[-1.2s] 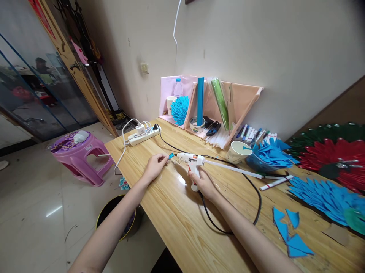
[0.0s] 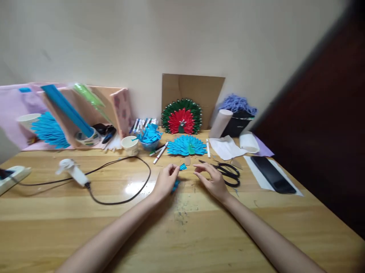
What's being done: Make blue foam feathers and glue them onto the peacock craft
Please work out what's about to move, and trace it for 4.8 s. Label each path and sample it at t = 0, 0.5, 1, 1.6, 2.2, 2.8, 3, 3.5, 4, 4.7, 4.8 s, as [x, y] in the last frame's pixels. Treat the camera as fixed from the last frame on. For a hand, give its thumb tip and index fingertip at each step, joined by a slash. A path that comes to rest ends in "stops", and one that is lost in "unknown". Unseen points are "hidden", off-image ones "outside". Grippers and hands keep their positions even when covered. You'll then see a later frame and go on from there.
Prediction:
small blue foam piece: [182, 167] [187, 172] [189, 173] [189, 174] [190, 174] [190, 174] [190, 173] [191, 173] [190, 172] stops
left hand: [180, 167]/[180, 173] [184, 170]/[184, 176] [185, 172]/[184, 178] [186, 172]/[186, 178] [188, 172]/[187, 176] [188, 173]/[188, 176] [188, 172]/[188, 176] [189, 172]/[188, 177] [188, 172]/[187, 176] [186, 169]/[185, 174] [185, 169]/[185, 174]
right hand: [197, 172]/[194, 166] [193, 176]/[191, 167] [193, 176]/[190, 171] [193, 176]/[191, 174] [193, 176]/[193, 174] stops

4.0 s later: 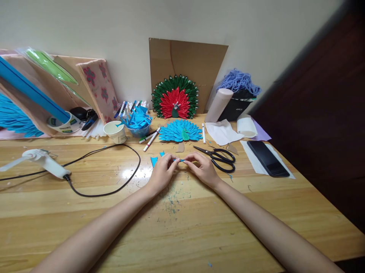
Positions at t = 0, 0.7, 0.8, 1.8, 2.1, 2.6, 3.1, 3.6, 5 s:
small blue foam piece: [181, 160] [181, 158] [180, 157] [170, 150] [153, 148] [148, 148] [145, 154] [141, 162] [141, 164]
left hand: [179, 160]/[179, 164] [177, 157]/[176, 162] [176, 157]/[176, 162] [166, 149]/[166, 153] [149, 145]/[148, 148] [142, 142]/[147, 141] [143, 133]/[146, 137] [143, 131]/[143, 142] [133, 128]/[134, 126]
right hand: [186, 162]/[185, 162] [187, 160]/[186, 160] [187, 160]/[186, 160] [188, 158]/[186, 158] [188, 159]/[186, 160] [187, 160]/[184, 161] [187, 160]/[184, 162] [186, 161]/[183, 163] [143, 163]/[146, 160]

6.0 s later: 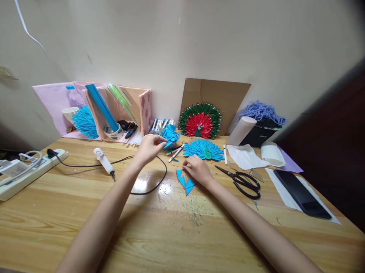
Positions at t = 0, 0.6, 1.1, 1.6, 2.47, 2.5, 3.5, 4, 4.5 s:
small blue foam piece: [185, 167] [200, 176] [202, 174] [202, 177] [203, 175] [204, 175] [203, 173] [203, 175] [203, 178]
left hand: [167, 143]/[168, 143] [200, 175]/[200, 175] [203, 175]/[203, 179] [202, 175]/[203, 179] [202, 173]/[203, 177] [202, 173]/[203, 177] [200, 172]/[200, 174] [201, 175]/[202, 176] [201, 177]/[200, 179]
right hand: [183, 166]/[184, 167] [203, 175]/[202, 173] [205, 174]/[203, 172] [205, 176]/[202, 175] [206, 175]/[203, 174] [206, 175]/[203, 174] [206, 173]/[204, 174] [206, 174]/[204, 174] [204, 177]/[205, 179]

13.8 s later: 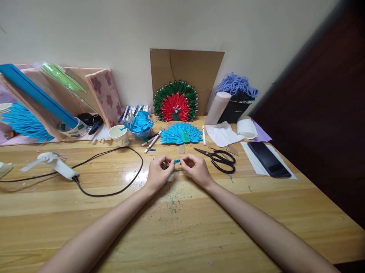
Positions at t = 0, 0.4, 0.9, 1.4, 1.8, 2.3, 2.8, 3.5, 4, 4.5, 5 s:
right hand: [181, 161]/[181, 164] [183, 159]/[180, 157] [181, 161]/[177, 160] [181, 161]/[178, 161] [181, 162]/[178, 160] [181, 161]/[179, 161] [185, 157]/[184, 157] [182, 161]/[180, 161] [182, 163]/[180, 163] stops

